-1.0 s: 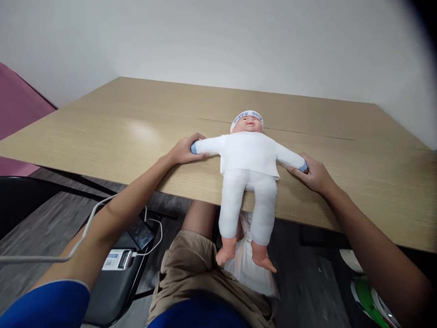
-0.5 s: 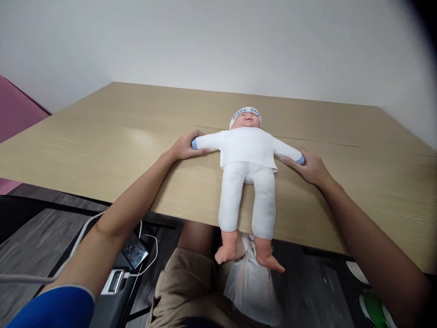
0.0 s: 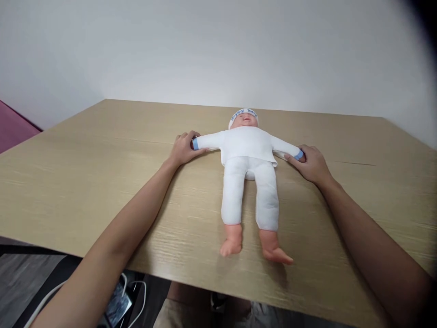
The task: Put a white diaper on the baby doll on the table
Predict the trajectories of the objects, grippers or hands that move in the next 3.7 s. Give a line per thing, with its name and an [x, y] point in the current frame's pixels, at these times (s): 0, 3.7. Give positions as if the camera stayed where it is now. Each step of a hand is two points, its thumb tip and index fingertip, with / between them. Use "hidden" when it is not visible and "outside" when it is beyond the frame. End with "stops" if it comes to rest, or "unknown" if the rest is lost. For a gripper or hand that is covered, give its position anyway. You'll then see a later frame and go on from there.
baby doll in white clothes: [247, 155] [247, 144]
left hand: [209, 150]/[199, 138] [216, 260]/[210, 239]

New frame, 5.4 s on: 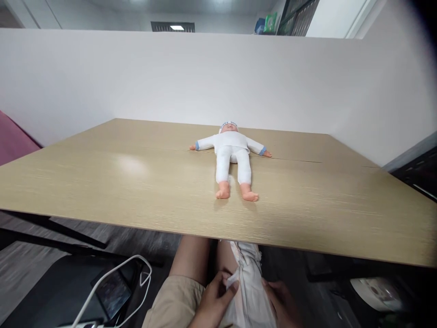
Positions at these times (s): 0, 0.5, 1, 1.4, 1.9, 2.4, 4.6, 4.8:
baby doll in white clothes: [231, 147] [231, 147] [231, 147] [231, 147] [231, 147] [231, 147] [231, 130] [227, 131]
white diaper: [246, 290] [247, 294] [249, 266] [232, 265] [229, 259] [229, 232] hidden [230, 175]
left hand: [237, 282]/[234, 286] [247, 288]/[239, 283] outside/[233, 284] [226, 278]/[221, 272] [230, 283]/[224, 271] [198, 205]/[198, 197] [246, 134]/[250, 124] [245, 145]/[249, 132]
right hand: [263, 280]/[267, 290] [257, 281]/[254, 279] outside/[269, 284] [242, 280]/[241, 273] [231, 246]/[234, 223] [229, 228]/[225, 208] unknown

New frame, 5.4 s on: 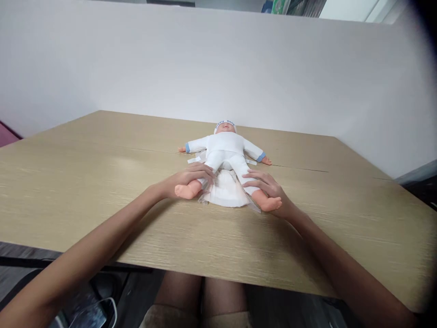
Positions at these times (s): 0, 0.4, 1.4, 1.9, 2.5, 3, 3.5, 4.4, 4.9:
baby doll in white clothes: [225, 149] [224, 152] [223, 163] stops
white diaper: [225, 185] [225, 185] [227, 190] [228, 181] [227, 156] [224, 171] [228, 175] [225, 178] [223, 177]
left hand: [205, 192]/[213, 186] [194, 189]/[214, 187] [217, 211]/[217, 187] [219, 179]/[216, 178] [222, 140]/[218, 146] [216, 149]/[212, 160] [238, 154]/[234, 151] [245, 173]/[238, 158] [238, 170]/[239, 141]
right hand: [258, 191]/[244, 188] [256, 193]/[245, 192] [238, 210]/[239, 185] [247, 187]/[242, 184] [238, 144]/[235, 148] [237, 157]/[237, 158] [253, 175]/[260, 178] [235, 155]/[246, 163] [239, 165]/[235, 160]

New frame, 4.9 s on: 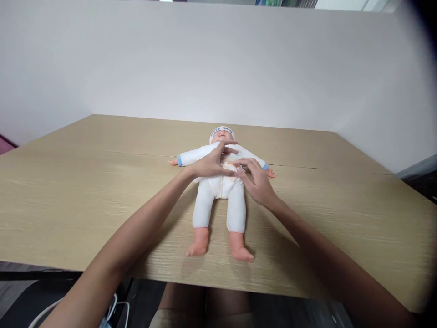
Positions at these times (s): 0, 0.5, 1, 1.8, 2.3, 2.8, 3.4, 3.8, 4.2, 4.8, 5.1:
left hand: [237, 174]/[237, 144] [198, 171]/[194, 166] [194, 165]/[184, 174] [207, 156]/[208, 156] [206, 160]/[202, 162] [219, 195]/[212, 196] [220, 195]/[208, 191] [222, 197]/[209, 197] [218, 196]/[210, 196] [217, 196]/[211, 197] [217, 198]/[211, 191]
right hand: [237, 169]/[234, 163] [220, 167]/[222, 166] [208, 166]/[217, 164] [211, 158]/[220, 166] [220, 152]/[227, 154] [236, 183]/[234, 164] [222, 208]/[219, 206] [229, 197]/[232, 197] [225, 203]/[226, 195] [225, 205]/[228, 196] [229, 197]/[235, 195]

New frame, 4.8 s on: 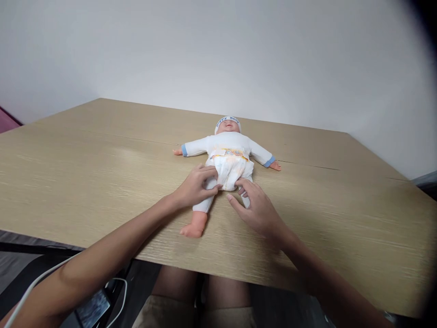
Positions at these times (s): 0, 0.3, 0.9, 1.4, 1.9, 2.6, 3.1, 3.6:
left hand: [222, 186]/[215, 186] [222, 187]/[215, 181] [219, 185]/[211, 171] [221, 183]/[214, 176] [220, 175]/[216, 179] [215, 168]/[208, 178] [216, 170]/[210, 173] [200, 154]/[196, 143]
right hand: [230, 195]/[233, 187] [235, 188]/[240, 187] [237, 186]/[246, 184] [237, 184]/[237, 186] [235, 184]/[237, 187] [235, 184]/[238, 183] [240, 184]/[241, 183] [256, 160]/[262, 153]

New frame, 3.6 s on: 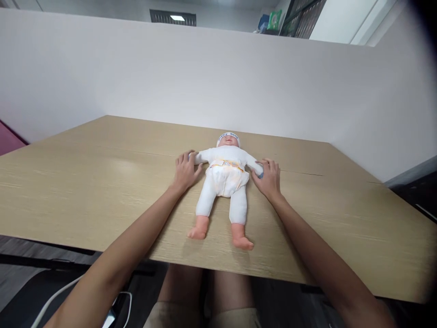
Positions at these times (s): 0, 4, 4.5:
baby doll in white clothes: [227, 166] outside outside
white diaper: [227, 179] outside outside
right hand: [252, 169]/[257, 163] outside outside

